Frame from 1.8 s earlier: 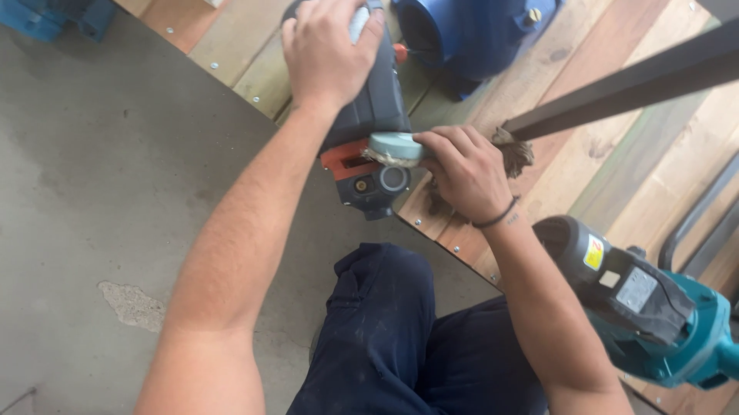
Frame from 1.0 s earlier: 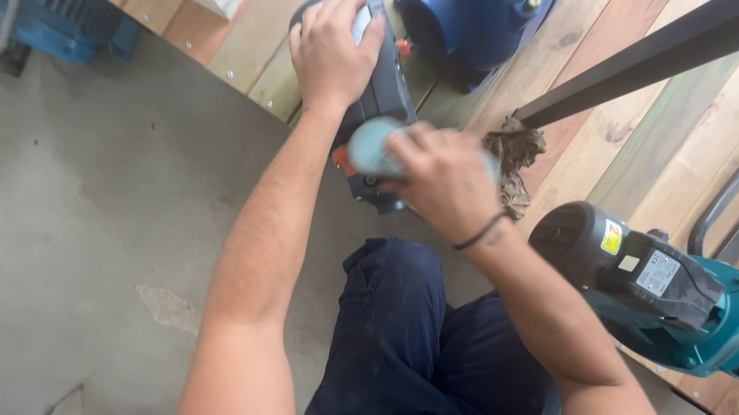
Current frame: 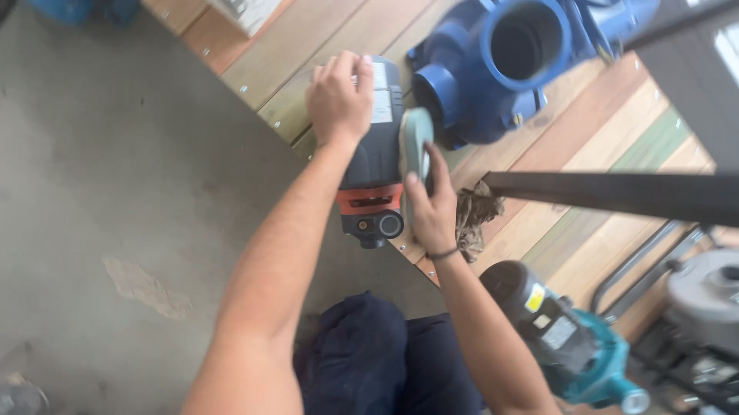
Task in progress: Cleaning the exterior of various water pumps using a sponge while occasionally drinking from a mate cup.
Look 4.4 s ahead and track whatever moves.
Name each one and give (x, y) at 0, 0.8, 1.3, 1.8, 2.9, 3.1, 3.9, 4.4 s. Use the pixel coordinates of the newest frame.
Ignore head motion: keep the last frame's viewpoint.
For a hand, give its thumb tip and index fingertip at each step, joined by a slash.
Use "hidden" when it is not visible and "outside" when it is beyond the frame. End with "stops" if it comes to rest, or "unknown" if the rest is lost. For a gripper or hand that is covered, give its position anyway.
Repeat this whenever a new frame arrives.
pale green scrub brush: (416, 145) (319, 83) (322, 153) (325, 220) (296, 112) (306, 203) (285, 88) (357, 61)
left hand: (364, 60)/(357, 78) (268, 155)/(296, 156) (262, 220)/(270, 224) (311, 314)/(320, 313) (316, 322)/(330, 320) (330, 326)/(344, 326) (260, 109)/(260, 85) (355, 76)/(348, 44)
right hand: (412, 175)/(428, 143) (332, 109)/(320, 84) (323, 165)/(328, 162) (339, 226)/(342, 223) (291, 124)/(299, 91) (310, 206)/(319, 205) (312, 93)/(291, 91) (375, 117)/(370, 79)

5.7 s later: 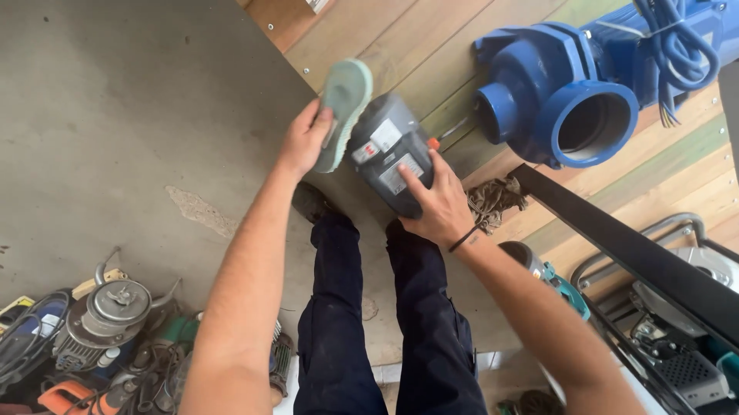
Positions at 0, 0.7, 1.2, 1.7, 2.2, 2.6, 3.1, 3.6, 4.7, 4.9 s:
pale green scrub brush: (343, 113) (423, 101) (370, 133) (363, 88) (363, 106) (378, 154) (344, 135) (393, 328) (562, 315) (550, 304)
dark grey and orange water pump: (395, 159) (400, 176) (395, 168) (389, 163) (390, 166) (394, 166) (388, 160) (404, 178) stops
left hand: (333, 106)/(331, 97) (421, 104)/(407, 104) (360, 127)/(354, 121) (361, 107)/(355, 90) (354, 114)/(356, 102) (364, 174)/(369, 147) (333, 151)/(335, 131) (374, 355)/(381, 309) outside outside
right hand: (404, 217)/(400, 165) (397, 221)/(395, 180) (394, 215)/(394, 174) (394, 217)/(396, 176) (392, 218)/(394, 176) (392, 217)/(394, 175) (392, 214)/(394, 169) (393, 366)/(400, 326) (534, 319)/(562, 327) (524, 311)/(552, 317)

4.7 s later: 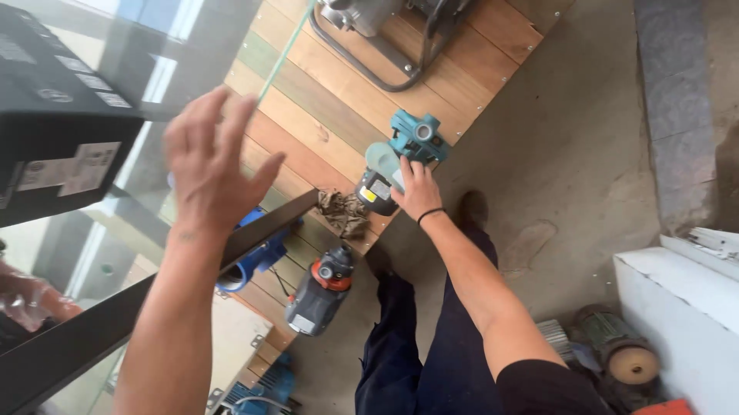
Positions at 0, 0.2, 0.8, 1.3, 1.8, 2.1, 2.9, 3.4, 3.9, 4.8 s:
pale green scrub brush: (387, 165) (374, 184) (418, 180) (420, 184) (419, 183) (406, 206) (414, 219) (394, 142) (443, 160) (404, 187)
left hand: (279, 149)/(252, 98) (267, 129)/(260, 76) (266, 134)/(247, 82) (265, 134)/(250, 79) (256, 137)/(248, 82) (262, 134)/(252, 81) (277, 134)/(258, 82) (283, 124)/(266, 79) (281, 121)/(266, 74) (263, 117)/(257, 70)
right hand: (395, 190)/(402, 157) (388, 202)/(389, 175) (409, 189)/(431, 182) (417, 189)/(432, 180) (420, 186)/(433, 177) (413, 201)/(404, 200) (418, 215)/(414, 214) (393, 155)/(396, 147) (448, 181)/(447, 158) (406, 205)/(405, 189)

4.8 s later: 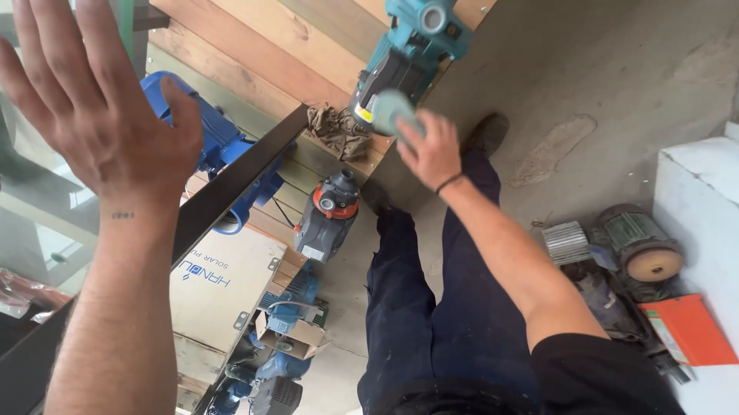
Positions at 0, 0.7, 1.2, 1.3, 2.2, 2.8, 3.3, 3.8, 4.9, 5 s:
pale green scrub brush: (396, 115) (350, 201) (344, 180) (325, 140) (406, 158) (420, 110) (426, 90) (423, 92) (419, 97) (406, 119)
left hand: (146, 73)/outside (329, 242)/(301, 213) (303, 219)/(303, 215) (304, 217)/(305, 212) (327, 201)/(327, 194) (406, 51)/(399, 40) (396, 50)/(392, 44) stops
right hand: (400, 139)/(398, 117) (354, 215)/(354, 197) (345, 188)/(355, 171) (329, 160)/(330, 143) (410, 158)/(419, 149) (424, 113)/(430, 96) (412, 107)/(428, 90) (405, 108)/(425, 92) (420, 105)/(429, 89) (406, 124)/(415, 111)

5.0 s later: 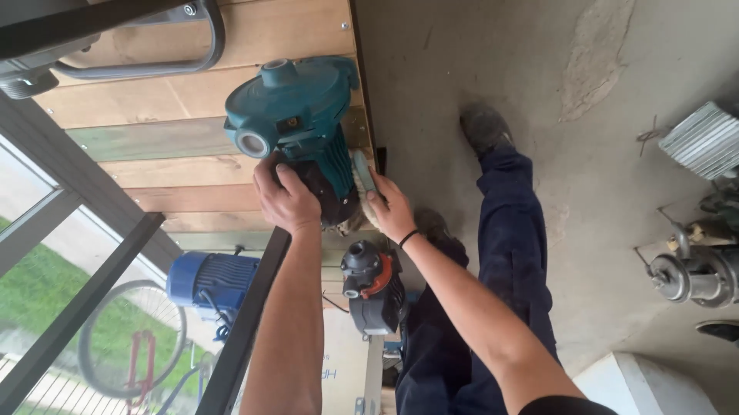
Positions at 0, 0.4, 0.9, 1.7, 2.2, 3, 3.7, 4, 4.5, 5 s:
pale green scrub brush: (365, 184) (366, 173) (365, 152) (360, 143) (352, 148) (349, 71) (318, 103) (338, 71) (261, 97) (313, 104)
left hand: (280, 167)/(277, 157) (282, 168)/(279, 156) (285, 170)/(283, 159) (283, 166)/(279, 155) (279, 162)/(276, 149) (285, 167)/(279, 153) (290, 165)/(284, 157) (298, 169)/(289, 159) (307, 162)/(292, 153) (313, 161)/(298, 152)
right hand: (368, 190)/(370, 168) (368, 165)/(365, 153) (365, 137)/(363, 131) (357, 163)/(366, 139) (359, 153)/(367, 130) (352, 80)/(351, 52) (326, 105)/(315, 89) (342, 71)/(332, 60) (275, 98)/(267, 86) (308, 103)/(289, 89)

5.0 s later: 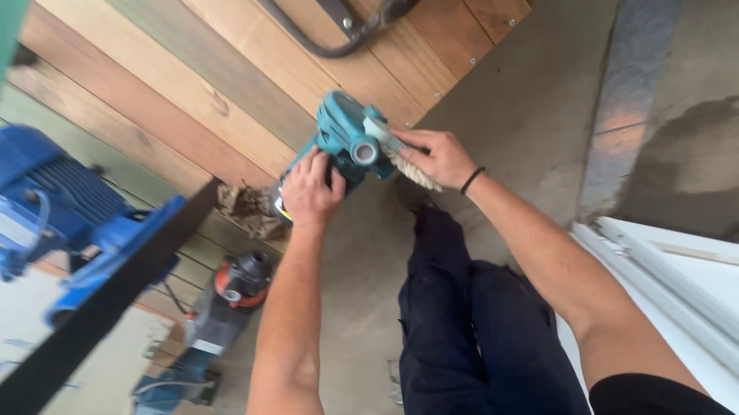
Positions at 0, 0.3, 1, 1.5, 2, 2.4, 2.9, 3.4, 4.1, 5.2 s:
pale green scrub brush: (398, 152) (327, 84) (286, 116) (310, 130) (269, 128) (289, 152) (284, 158) (288, 148) (257, 180) (276, 167)
left hand: (336, 171)/(327, 156) (334, 168)/(325, 167) (287, 174)/(280, 176) (281, 185)/(286, 183) (282, 188)/(273, 193) (273, 195)/(273, 193) (262, 212)/(257, 224) (262, 209)/(257, 223) (262, 217)/(263, 209) (264, 213)/(265, 203)
right hand: (399, 150)/(390, 131) (336, 89)/(329, 75) (269, 117)/(251, 75) (286, 130)/(254, 91) (282, 140)/(257, 116) (287, 156)/(282, 144) (282, 163)/(277, 146) (282, 153)/(282, 143) (248, 178)/(246, 171) (286, 172)/(275, 163)

